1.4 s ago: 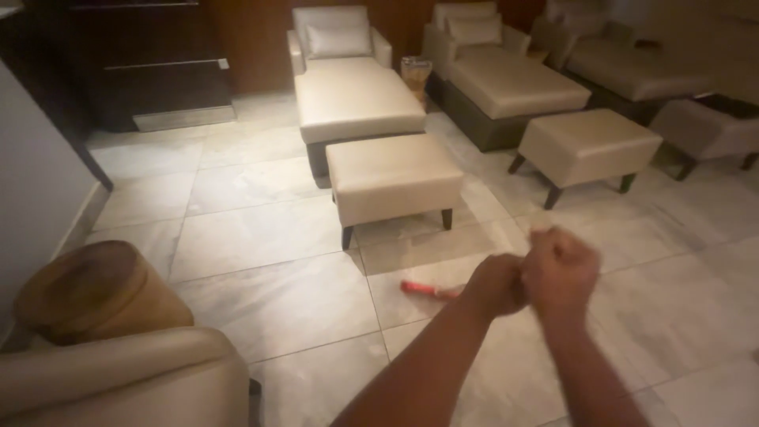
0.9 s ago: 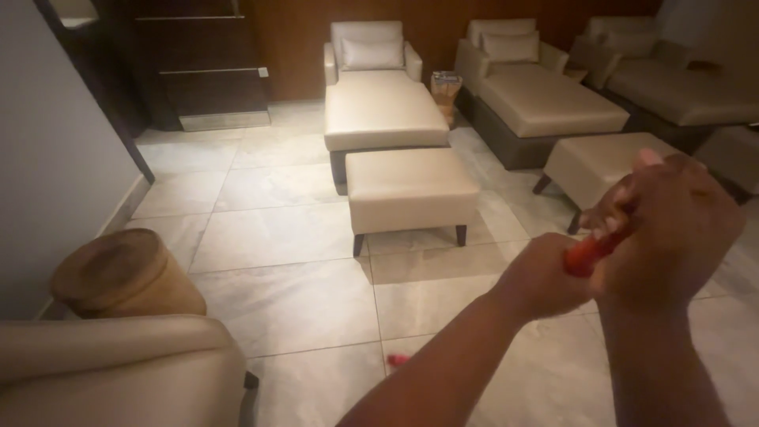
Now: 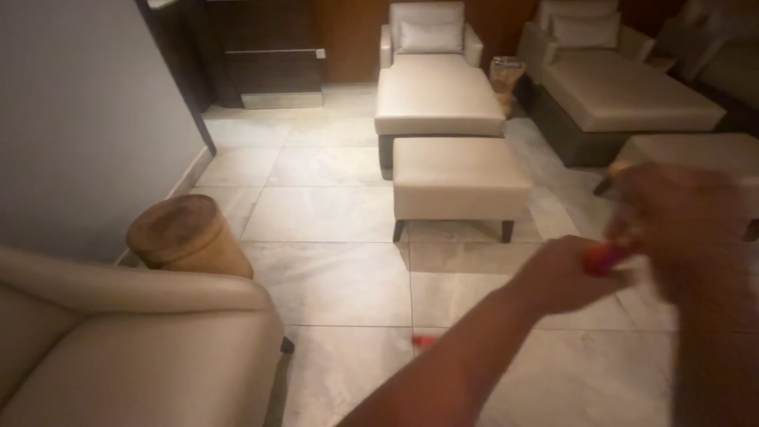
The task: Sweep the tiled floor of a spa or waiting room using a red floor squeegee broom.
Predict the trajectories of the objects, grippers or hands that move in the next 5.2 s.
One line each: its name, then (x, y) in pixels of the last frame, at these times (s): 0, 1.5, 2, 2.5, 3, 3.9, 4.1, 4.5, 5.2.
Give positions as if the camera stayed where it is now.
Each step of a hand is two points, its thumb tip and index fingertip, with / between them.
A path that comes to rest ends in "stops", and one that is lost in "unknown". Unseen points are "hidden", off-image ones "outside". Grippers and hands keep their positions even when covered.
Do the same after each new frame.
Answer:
red squeegee broom with metal pole: (598, 259) (469, 193) (390, 234) (480, 205) (381, 278) (278, 321) (287, 303) (341, 315) (283, 348)
left hand: (631, 280)/(606, 284) (491, 217)/(489, 220) (460, 257)/(451, 258) (515, 229)/(506, 235) (454, 271)/(453, 261) (408, 268)/(402, 265) (370, 314)/(369, 309) (385, 336)/(388, 335) (364, 366)/(363, 368)
right hand: (633, 184)/(650, 198) (488, 95)/(477, 112) (445, 203)/(439, 218) (491, 104)/(494, 140) (425, 234)/(434, 260) (384, 209)/(376, 245) (334, 276)/(333, 308) (324, 203)/(323, 256) (307, 356)/(305, 399)

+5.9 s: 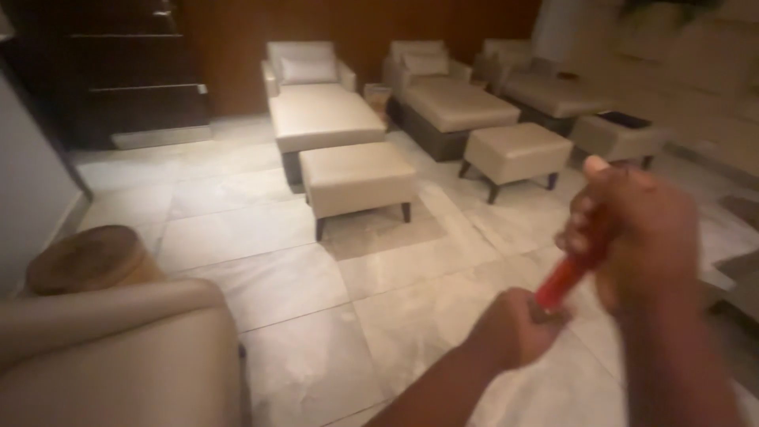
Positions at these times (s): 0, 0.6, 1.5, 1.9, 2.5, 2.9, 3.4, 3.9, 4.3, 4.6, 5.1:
red squeegee broom with metal pole: (551, 294) (438, 336) (637, 332) (508, 326) outside (555, 317) outside outside outside outside outside
left hand: (573, 321)/(541, 340) (510, 356)/(496, 356) (639, 349)/(612, 342) (583, 378)/(567, 368) outside (638, 410)/(615, 392) outside outside outside outside outside
right hand: (579, 174)/(593, 205) (542, 320)/(542, 357) (724, 287)/(717, 318) (623, 327)/(613, 349) outside (667, 340)/(644, 369) outside unknown

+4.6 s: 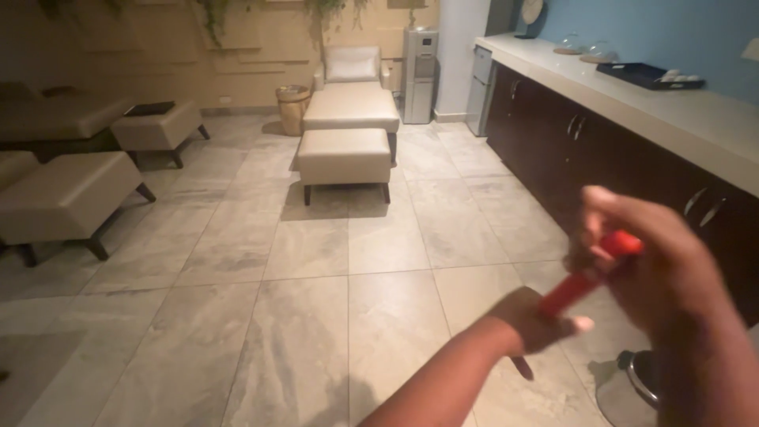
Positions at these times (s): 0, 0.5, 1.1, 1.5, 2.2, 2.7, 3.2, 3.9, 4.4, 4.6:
red squeegee broom with metal pole: (557, 301) (564, 288) (614, 304) (623, 294) (444, 274) (504, 207) (424, 223) (510, 185) (454, 230) (462, 232)
left hand: (591, 318)/(560, 327) (574, 310)/(553, 317) (645, 321)/(618, 331) (648, 314)/(616, 311) (530, 268)/(514, 268) (532, 219)/(538, 216) (495, 222)/(495, 218) (534, 194)/(540, 203) (511, 222)/(505, 226) (514, 224)/(510, 226)
right hand: (588, 207)/(596, 243) (631, 217)/(608, 262) (627, 223)/(633, 261) (644, 222)/(652, 262) (553, 222)/(525, 249) (530, 148)/(516, 157) (487, 177)/(472, 197) (528, 133)/(521, 136) (515, 178)/(503, 195) (517, 179)/(512, 196)

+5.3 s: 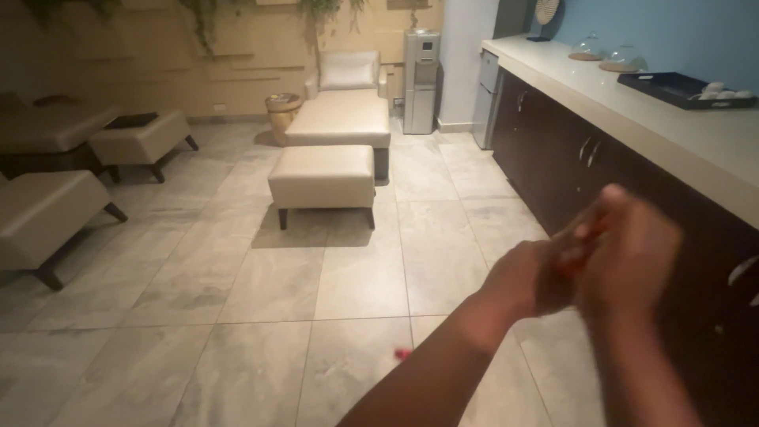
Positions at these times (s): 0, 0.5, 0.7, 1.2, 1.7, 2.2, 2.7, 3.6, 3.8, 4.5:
red squeegee broom with metal pole: (567, 263) (416, 337) (532, 283) (288, 376) (256, 333) (311, 263) (272, 317) (511, 416) outside outside
left hand: (580, 279)/(571, 266) (520, 316)/(514, 311) (567, 301)/(546, 303) (428, 257)/(423, 259) (325, 322)/(328, 319) (328, 272)/(335, 291) (350, 309)/(355, 309) outside outside outside
right hand: (612, 194)/(587, 234) (519, 267)/(511, 288) (539, 212)/(532, 241) (399, 189)/(396, 230) (288, 301)/(294, 321) (309, 208)/(299, 202) (320, 296)/(320, 313) (563, 333)/(539, 368) (549, 418)/outside outside

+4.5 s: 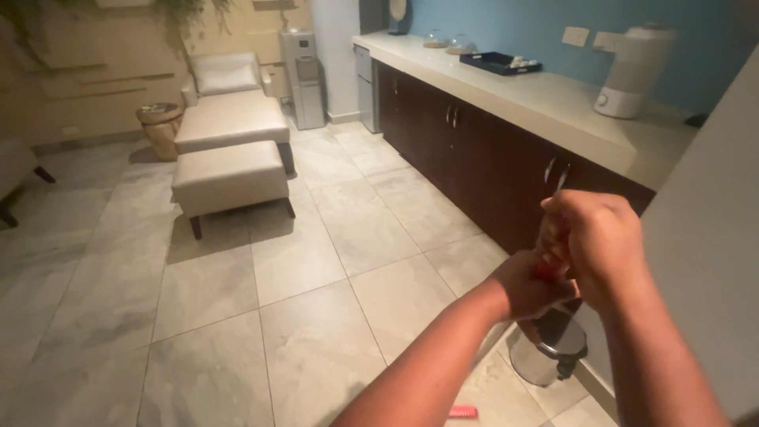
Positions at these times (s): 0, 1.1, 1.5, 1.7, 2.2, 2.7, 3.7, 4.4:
red squeegee broom with metal pole: (547, 272) (490, 276) outside (274, 370) (394, 307) (573, 305) outside (683, 238)
left hand: (574, 286)/(574, 280) (512, 282)/(497, 282) (421, 258)/(413, 254) (365, 292)/(362, 276) (429, 316)/(427, 296) (592, 316)/(584, 316) outside (685, 259)/(679, 266)
right hand: (553, 203)/(559, 235) (482, 211)/(491, 238) (401, 198)/(401, 229) (350, 253)/(347, 285) (386, 222)/(390, 242) (614, 203)/(614, 240) outside (746, 166)/(733, 187)

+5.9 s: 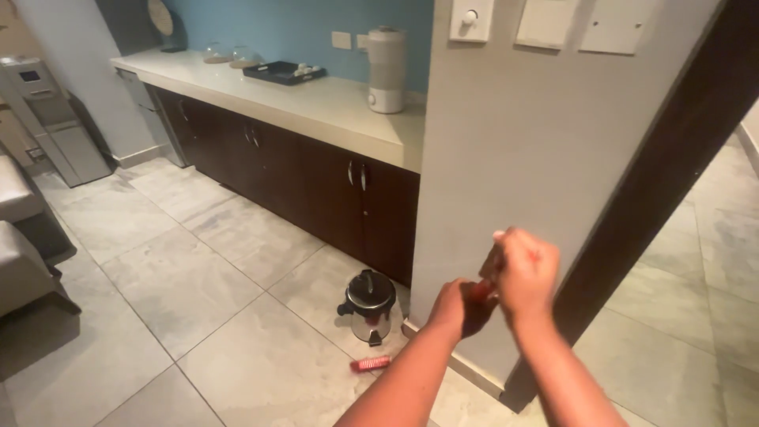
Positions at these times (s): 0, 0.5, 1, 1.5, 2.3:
red squeegee broom with metal pole: (480, 292) (532, 311) (550, 301) (571, 284) (558, 269)
left hand: (495, 296)/(485, 307) (592, 277)/(564, 295) (588, 263)/(574, 272) (592, 247)/(579, 240) (569, 254)/(540, 227)
right hand: (502, 236)/(502, 265) (547, 151)/(567, 176) (580, 165)/(575, 182) (596, 182)/(613, 193) (565, 214)/(591, 202)

